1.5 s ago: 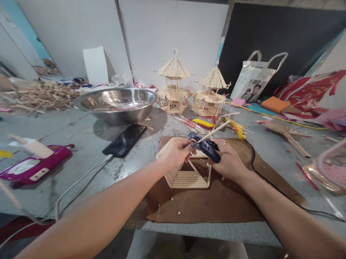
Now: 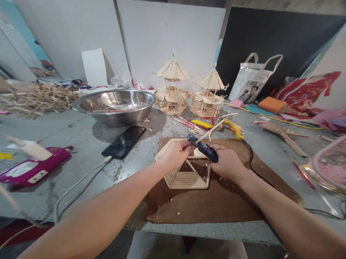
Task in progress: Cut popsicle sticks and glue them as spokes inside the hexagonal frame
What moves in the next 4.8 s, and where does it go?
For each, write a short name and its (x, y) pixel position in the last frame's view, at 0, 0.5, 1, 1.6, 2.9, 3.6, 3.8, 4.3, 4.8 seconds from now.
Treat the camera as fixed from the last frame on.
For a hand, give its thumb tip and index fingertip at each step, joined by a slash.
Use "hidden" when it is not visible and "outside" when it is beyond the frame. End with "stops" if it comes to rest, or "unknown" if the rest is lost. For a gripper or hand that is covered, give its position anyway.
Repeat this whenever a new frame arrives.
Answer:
blue cutting pliers: (205, 149) (203, 147) (202, 147) (203, 145) (218, 143) (224, 149) stops
long wooden stick: (211, 131) (205, 130) (203, 129) (207, 129) (206, 134) (202, 151) (202, 152) (205, 147) (214, 127)
short cut wooden stick piece: hidden hidden hidden hidden hidden hidden hidden (195, 148) (194, 155)
left hand: (196, 146)/(192, 156) (192, 146)/(189, 151) (191, 147)/(189, 149) (191, 145)/(190, 146) (192, 147)/(190, 153) (195, 155)/(193, 156) (194, 155)/(191, 157) (196, 148)/(193, 155) (194, 160)/(193, 159)
right hand: (210, 160)/(208, 151) (210, 157)/(210, 151) (207, 156)/(209, 151) (207, 156)/(205, 143) (218, 143)/(223, 143) (203, 154)/(204, 154) (204, 154)/(205, 155) (208, 148)/(207, 150) (219, 144)/(212, 134)

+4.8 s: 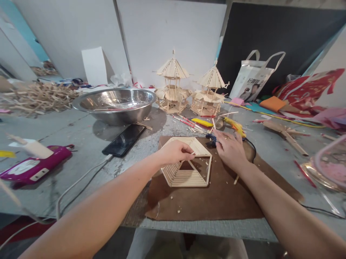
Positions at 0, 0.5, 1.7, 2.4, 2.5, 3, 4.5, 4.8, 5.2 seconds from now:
long wooden stick: (214, 125) (216, 134) stops
short cut wooden stick piece: (194, 153) (196, 153) (191, 163) stops
left hand: (194, 158)/(194, 157) (196, 158)/(195, 161) (189, 169)/(190, 170) (187, 169)/(188, 172) (187, 169)/(188, 172) (186, 168)/(184, 171) (185, 168)/(179, 173) stops
right hand: (219, 142)/(212, 133) (199, 158)/(197, 156) (202, 168)/(194, 171) stops

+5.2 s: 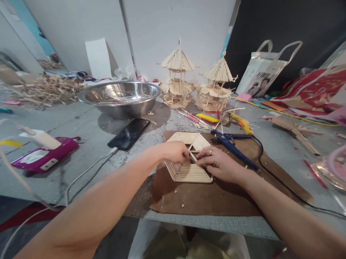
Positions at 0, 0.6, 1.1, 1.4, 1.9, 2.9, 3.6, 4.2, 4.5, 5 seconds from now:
blue cutting pliers: (230, 143) (230, 143) (230, 143) (230, 143) (227, 137) (239, 131) (241, 133) (236, 135) (232, 138) (233, 139)
short cut wooden stick piece: (194, 158) (193, 157) (193, 157) (196, 161) (189, 147) (193, 134) (210, 157) (209, 141) (210, 142) (210, 145)
left hand: (187, 164)/(185, 167) (189, 164)/(187, 166) (190, 164)/(188, 166) (194, 161)/(191, 162) (197, 142)/(195, 145) (199, 137)/(195, 136) (206, 150)/(207, 151) (203, 142)/(204, 140) (203, 144)/(203, 142) (205, 148)/(207, 147)
right hand: (206, 165)/(196, 167) (205, 165)/(195, 167) (208, 162)/(196, 163) (221, 144)/(214, 142) (227, 143)/(232, 143) (229, 149)/(224, 144) (229, 148)/(222, 141) (218, 147)/(217, 140) (214, 146)/(213, 140) (215, 148)/(214, 141)

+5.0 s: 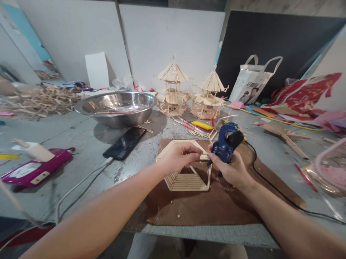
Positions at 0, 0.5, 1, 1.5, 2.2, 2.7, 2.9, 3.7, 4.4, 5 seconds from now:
blue cutting pliers: (224, 147) (215, 146) (211, 151) (210, 151) (210, 150) (209, 150) (209, 150) (209, 151) (208, 149) (220, 146)
short cut wooden stick piece: (205, 153) (198, 147) (197, 149) (197, 149) (197, 147) (196, 148) stops
left hand: (200, 156)/(202, 155) (197, 150)/(197, 151) (198, 153)/(201, 151) (198, 153)/(201, 151) (197, 150)/(197, 153) (198, 152)/(201, 150) (198, 152)/(201, 151) (197, 153)/(199, 152) (197, 152)/(198, 153) (195, 151)/(193, 155)
right hand: (210, 155)/(209, 149) (216, 155)/(215, 139) (213, 159)/(210, 147) (213, 159)/(210, 148) (214, 158)/(209, 146) (213, 159)/(209, 147) (213, 158)/(209, 146) (214, 160)/(210, 148) (211, 157)/(212, 151) (216, 147)/(223, 146)

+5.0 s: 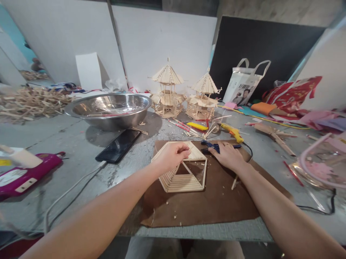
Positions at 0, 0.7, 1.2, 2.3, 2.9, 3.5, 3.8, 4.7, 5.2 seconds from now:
yellow hot glue gun: (232, 132) (229, 130) (235, 115) (217, 144) (214, 145) (214, 145) (214, 145) (208, 153) (208, 153)
short cut wooden stick piece: (189, 150) (186, 151) (187, 148) (187, 147) (186, 144) (187, 144) (187, 144) (179, 139) (179, 140)
left hand: (190, 152)/(189, 156) (188, 153)/(187, 157) (189, 149)/(189, 153) (188, 149)/(185, 151) (189, 149)/(185, 151) (189, 149)/(185, 151) (188, 149)/(186, 151) (183, 140)/(179, 144) (184, 141)/(180, 145)
right hand: (211, 148)/(217, 146) (230, 135)/(236, 136) (236, 129)/(236, 126) (215, 154)/(213, 151) (219, 149)/(215, 157) (219, 148)/(217, 158) (219, 149)/(216, 157) (213, 160)/(210, 156) (212, 162)/(210, 156)

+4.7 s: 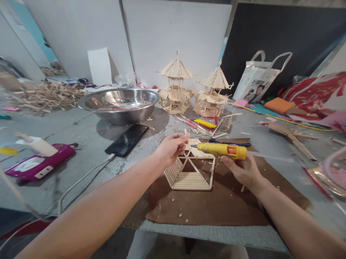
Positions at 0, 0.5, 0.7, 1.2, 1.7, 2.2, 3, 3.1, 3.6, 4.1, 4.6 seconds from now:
yellow hot glue gun: (224, 150) (225, 150) (225, 150) (225, 150) (225, 150) (225, 150) (231, 145) stops
short cut wooden stick piece: (187, 135) (187, 136) (187, 136) (187, 135) (187, 135) (187, 135) (194, 158) (195, 161) (194, 164) (194, 165) (195, 168)
left hand: (190, 136)/(186, 140) (192, 137)/(187, 141) (192, 137)/(187, 141) (191, 137)/(188, 140) (191, 137)/(188, 141) (192, 137)/(188, 140) (194, 164)/(191, 165) (194, 166)/(191, 167) (193, 169)/(192, 170) (192, 170)/(194, 171) (192, 170)/(191, 173)
right hand: (222, 159)/(219, 154) (221, 160)/(218, 154) (222, 160)/(218, 155) (221, 159)/(218, 156) (222, 159)/(219, 156) (222, 159)/(219, 156) (227, 151)/(225, 154) stops

